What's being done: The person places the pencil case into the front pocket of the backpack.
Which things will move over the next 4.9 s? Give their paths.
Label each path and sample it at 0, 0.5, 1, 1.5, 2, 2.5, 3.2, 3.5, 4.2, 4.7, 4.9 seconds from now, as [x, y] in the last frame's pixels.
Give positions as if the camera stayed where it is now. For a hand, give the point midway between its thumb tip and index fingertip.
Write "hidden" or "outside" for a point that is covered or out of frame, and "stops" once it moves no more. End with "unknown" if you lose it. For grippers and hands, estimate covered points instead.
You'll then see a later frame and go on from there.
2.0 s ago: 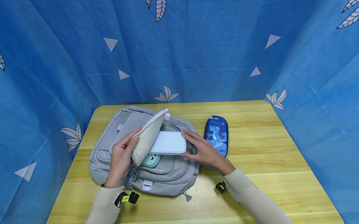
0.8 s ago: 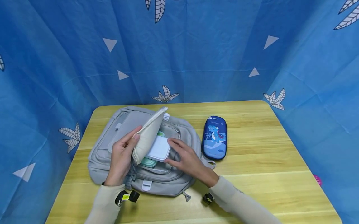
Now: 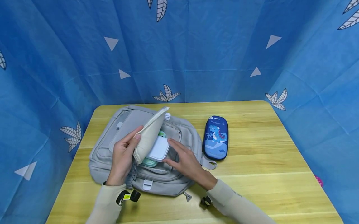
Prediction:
right hand: [167, 149] [169, 149] [166, 150] [162, 150] [160, 150] [160, 150] [170, 147] [178, 143] [193, 139] [200, 138] [202, 137]

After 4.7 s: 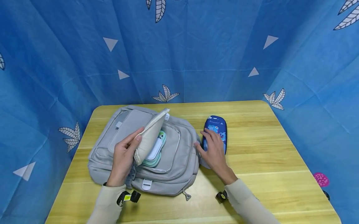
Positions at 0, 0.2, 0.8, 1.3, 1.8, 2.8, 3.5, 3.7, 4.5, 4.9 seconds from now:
dark blue dinosaur pencil case: [215, 136] [215, 136] [215, 136] [216, 136] [218, 135] [218, 134] [223, 133] stops
right hand: [199, 138] [201, 137] [204, 138] [208, 140] [212, 140] [214, 141] [226, 139] [229, 139] stops

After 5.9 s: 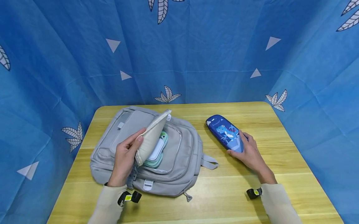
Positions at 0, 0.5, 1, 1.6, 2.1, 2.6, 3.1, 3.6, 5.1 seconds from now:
dark blue dinosaur pencil case: [225, 134] [221, 133] [215, 135] [206, 136] [197, 136] [190, 137] [186, 136] [182, 134] [176, 132]
right hand: [234, 140] [231, 139] [225, 140] [216, 141] [208, 140] [202, 141] [197, 140] [193, 137] [184, 132]

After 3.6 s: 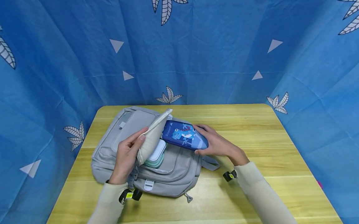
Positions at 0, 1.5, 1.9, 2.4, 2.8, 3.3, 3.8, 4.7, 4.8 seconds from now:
dark blue dinosaur pencil case: [184, 135] [177, 132] [177, 131] [179, 132] [180, 132] [178, 132] stops
left hand: [147, 131] [151, 132] [150, 134] [149, 134] [148, 134] [154, 135] [153, 136] [150, 133] [150, 134]
right hand: [195, 138] [185, 133] [186, 132] [187, 132] [188, 132] [184, 132] [178, 130] [180, 131] [182, 131]

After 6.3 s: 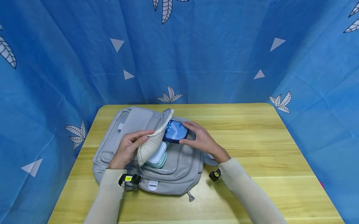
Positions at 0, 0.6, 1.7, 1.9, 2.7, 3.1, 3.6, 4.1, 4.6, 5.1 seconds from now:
left hand: [152, 134] [154, 134] [153, 132] [153, 133] [156, 133] [156, 132] [157, 132] [163, 135] [170, 137] unknown
right hand: [182, 131] [175, 129] [177, 128] [178, 128] [176, 128] [174, 127] [176, 127] [185, 126] [195, 126] unknown

